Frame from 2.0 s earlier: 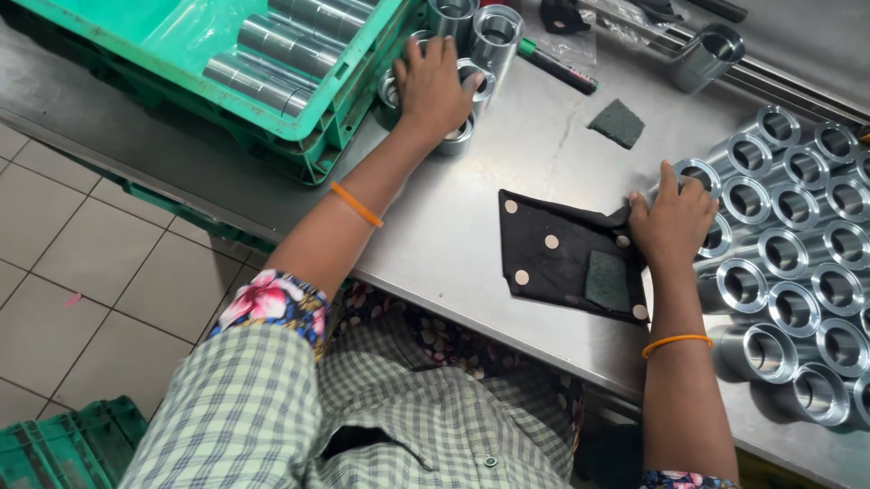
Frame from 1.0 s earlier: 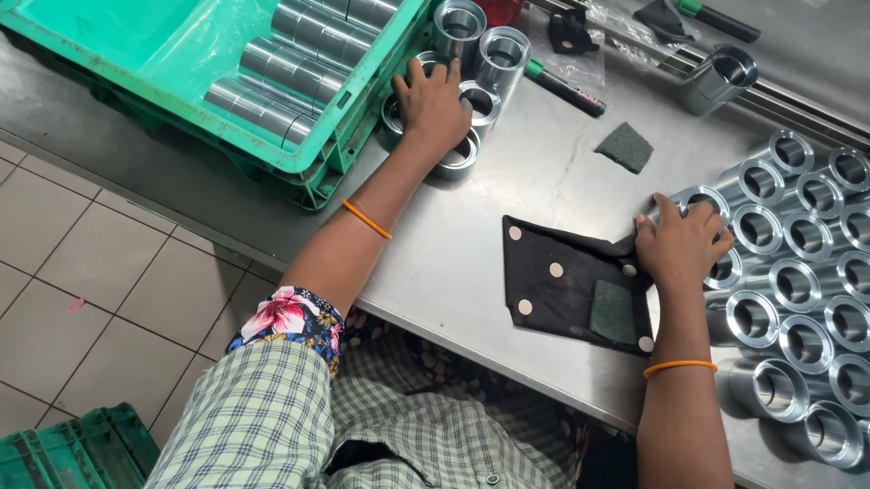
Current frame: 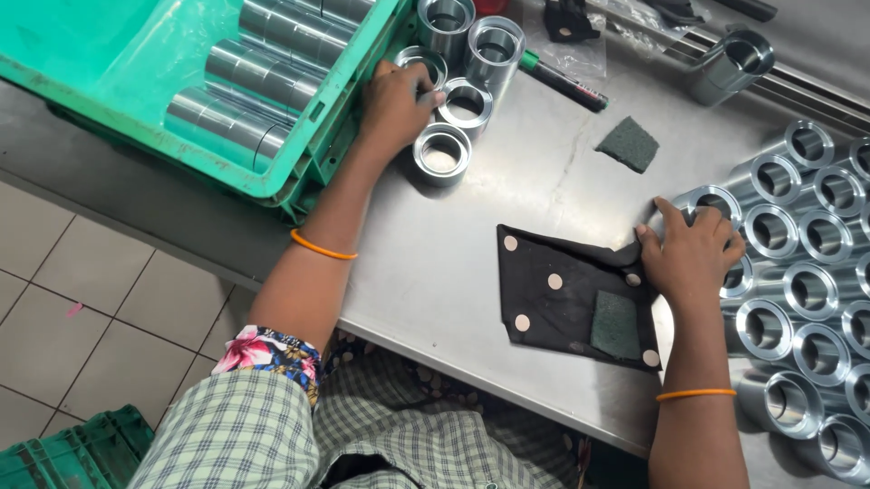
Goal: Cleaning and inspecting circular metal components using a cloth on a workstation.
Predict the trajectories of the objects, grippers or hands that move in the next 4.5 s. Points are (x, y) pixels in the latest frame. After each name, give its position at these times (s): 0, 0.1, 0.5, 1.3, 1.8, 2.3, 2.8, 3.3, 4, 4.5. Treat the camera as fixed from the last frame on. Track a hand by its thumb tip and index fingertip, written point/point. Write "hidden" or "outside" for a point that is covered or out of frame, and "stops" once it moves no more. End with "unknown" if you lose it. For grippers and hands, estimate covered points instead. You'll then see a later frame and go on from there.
shiny steel ring: (712, 211) (712, 211) (712, 211) (666, 206) (653, 208) (643, 203) (596, 235) (608, 233) (583, 223) (543, 209)
left hand: (442, 97)/(426, 94) (438, 98)/(417, 95) (428, 94)/(433, 82) (479, 127)/(448, 78) (487, 130)/(470, 108) (506, 129)/(482, 90) (596, 248)/(601, 247) (610, 254)/(613, 235) (592, 226)/(591, 221) (519, 158)/(569, 189)
right hand: (640, 229)/(660, 204) (638, 228)/(659, 202) (628, 222)/(649, 196) (640, 221)/(626, 196) (623, 228)/(608, 205) (620, 223)/(609, 195) (603, 231)/(601, 206) (600, 225)/(602, 197) (599, 222)/(599, 189) (572, 237)/(574, 214)

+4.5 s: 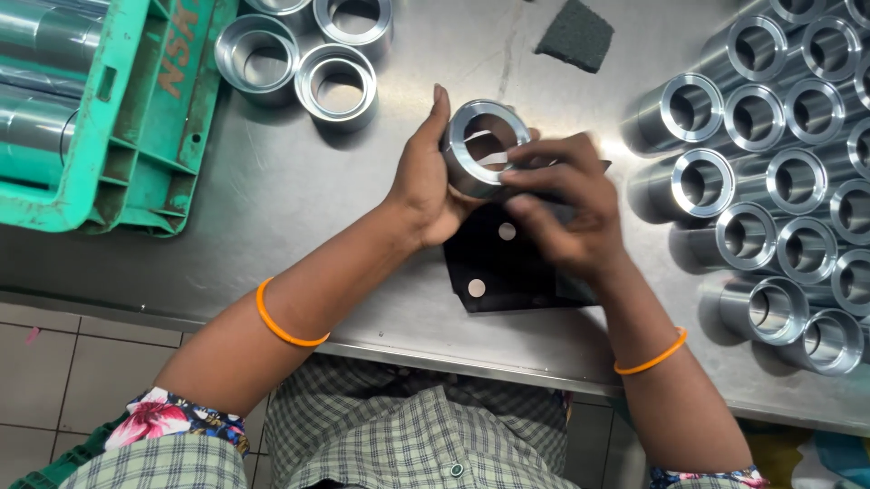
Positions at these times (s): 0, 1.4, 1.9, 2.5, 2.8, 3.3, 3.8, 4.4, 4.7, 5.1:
shiny steel ring: (485, 145) (409, 60) stops
shiny steel ring: (689, 109) (562, 157) (568, 158) (565, 158) (549, 177) (550, 213) (534, 222) (529, 226) (538, 226) (532, 218)
dark green scouring pad: (574, 283) (574, 283) (574, 283) (574, 283) (574, 283) (574, 283) (580, 266) (547, 217) (529, 179) hidden
left hand: (436, 92)/(512, 118) (562, 214)/(564, 173) (568, 222)/(563, 171) (568, 219)/(564, 168) (563, 224)/(550, 182) (555, 251)/(553, 224) (540, 266)/(541, 222) (543, 261)/(535, 236) (552, 261)/(539, 237) (543, 254)/(536, 231)
right hand: (517, 198)/(515, 166) (548, 157)/(540, 124) (559, 162)/(554, 117) (556, 164)/(543, 128) (557, 186)/(547, 192) (573, 249)/(570, 199) (588, 254)/(592, 235) (492, 163)/(488, 176) (522, 130)/(489, 152) (514, 113)/(482, 135)

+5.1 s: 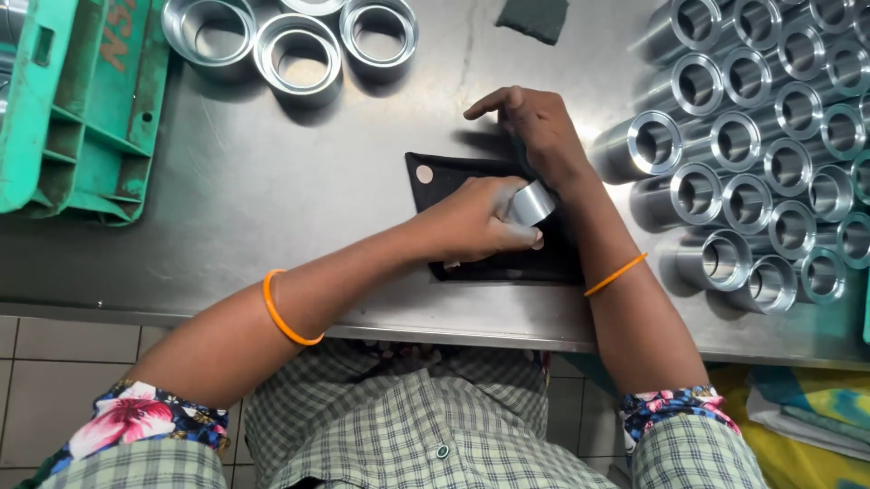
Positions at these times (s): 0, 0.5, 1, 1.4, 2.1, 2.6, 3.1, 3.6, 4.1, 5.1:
shiny steel ring: (529, 204) (530, 213) hidden hidden (558, 147) (557, 134) (541, 203) (542, 201) (539, 199) (535, 206)
dark green scouring pad: hidden hidden hidden hidden hidden hidden hidden (565, 164) (546, 153) hidden
left hand: (539, 239)/(528, 215) (539, 247)/(533, 214) (539, 238)/(538, 216) (530, 247)/(525, 223) (566, 206)/(570, 162) (561, 193)/(564, 150) (547, 235)/(543, 215) (554, 247)/(545, 200) (546, 240)/(542, 198) (534, 238)/(544, 196)
right hand: (512, 94)/(473, 116) (526, 112)/(489, 116) (510, 154)/(483, 151) (496, 156)/(487, 165) (547, 154)/(524, 124) (549, 136)/(546, 84) (523, 119)/(527, 108) (598, 70)/(524, 104) (549, 87)/(502, 109) (532, 106)/(487, 103)

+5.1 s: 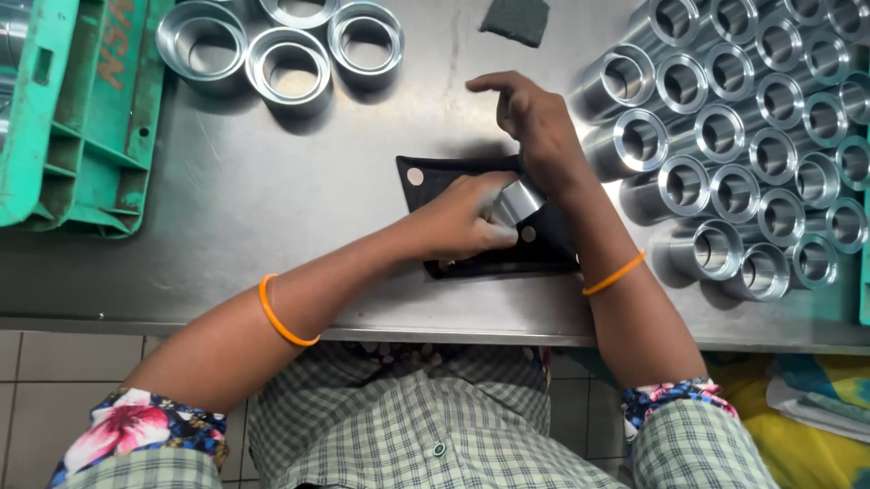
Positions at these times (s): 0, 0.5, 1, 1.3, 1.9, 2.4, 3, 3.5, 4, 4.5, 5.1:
shiny steel ring: (364, 43) (364, 43) (364, 43) (364, 43) (364, 43) (364, 43) (364, 43) (364, 43) (364, 43) (380, 29) outside
shiny steel ring: (515, 202) (514, 203) (518, 178) (544, 135) (551, 120) (530, 117) (482, 91) (489, 130) (423, 103) (407, 106) outside
left hand: (516, 233)/(524, 193) (511, 236)/(521, 199) (523, 224)/(527, 182) (543, 181)/(543, 158) (552, 180)/(548, 143) (544, 167)/(533, 132) (414, 56)/(473, 79) (450, 58)/(502, 69) (449, 136)/(455, 35) (399, 92)/(399, 4) outside
right hand: (498, 106)/(459, 108) (512, 114)/(467, 124) (516, 92)/(511, 87) (557, 135)/(535, 104) (521, 133)/(529, 87) (511, 140)/(501, 94) (489, 142)/(496, 78) (521, 208)/(470, 138) (498, 134)/(494, 126) (503, 138)/(498, 121) (506, 139)/(502, 123)

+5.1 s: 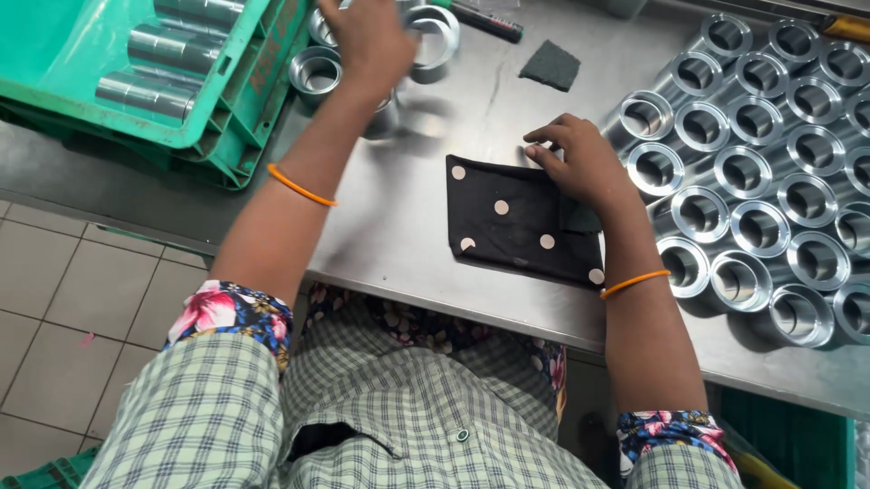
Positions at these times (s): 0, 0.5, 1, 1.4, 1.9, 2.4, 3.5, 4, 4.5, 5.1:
shiny steel ring: (334, 22) (318, 8) (326, 14) hidden hidden hidden hidden hidden hidden hidden
shiny steel ring: (428, 41) (385, 39) (378, 21) (378, 21) hidden hidden hidden hidden hidden hidden
shiny steel ring: (644, 115) (646, 126) (586, 109) (528, 117) (541, 120) (539, 122) (529, 180) (522, 182) stops
dark green scouring pad: (578, 212) (578, 212) (578, 212) hidden hidden hidden (578, 184) (603, 118) (558, 117) (501, 116)
left hand: (414, 37)/(395, 2) (359, 42)/(343, 0) (500, 77)/(475, 40) (525, 139)/(521, 131) (536, 139)/(541, 117) (534, 148)/(538, 118) (531, 203)/(521, 195) (525, 207)/(523, 189) (519, 202)/(526, 182) (521, 194)/(523, 185)
right hand: (529, 151)/(528, 141) (576, 134)/(590, 97) (582, 125)/(586, 75) (527, 121)/(520, 89) (528, 122)/(532, 100) (529, 121)/(522, 110) (562, 190)/(559, 163) (602, 91)/(593, 87) (463, 98)/(458, 115) (500, 79)/(482, 101)

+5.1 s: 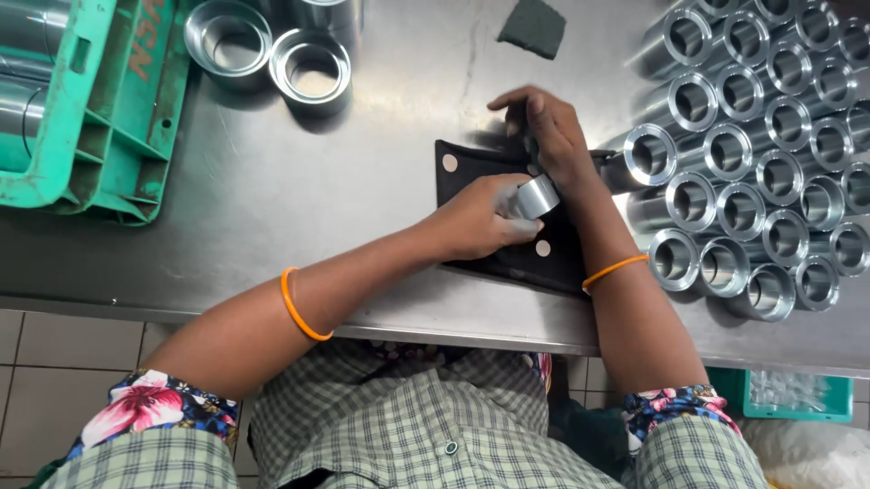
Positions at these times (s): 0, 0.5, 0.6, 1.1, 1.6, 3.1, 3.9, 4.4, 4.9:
shiny steel ring: (533, 198) (529, 203) (529, 202) (533, 199) (543, 196) (526, 119) (497, 153) (427, 56) (418, 66)
shiny steel ring: (648, 153) (648, 153) (648, 153) (648, 153) (648, 153) (648, 153) (648, 153) (634, 103) (569, 160)
dark green scouring pad: (533, 149) hidden hidden hidden hidden (567, 239) stops
left hand: (543, 230)/(540, 211) (540, 230)/(540, 204) (536, 228)/(541, 192) (537, 231)/(539, 211) (554, 236)/(542, 210) (474, 88)/(512, 112) (510, 118)/(473, 39) (462, 86)/(456, 41) (575, 208)/(567, 172)
right hand: (534, 102)/(495, 110) (508, 108)/(493, 105) (497, 118)/(484, 107) (519, 118)/(493, 107) (543, 101)/(535, 86) (539, 135)/(523, 123) (555, 166)/(541, 181) (622, 115)/(630, 81) (552, 152)/(551, 109)

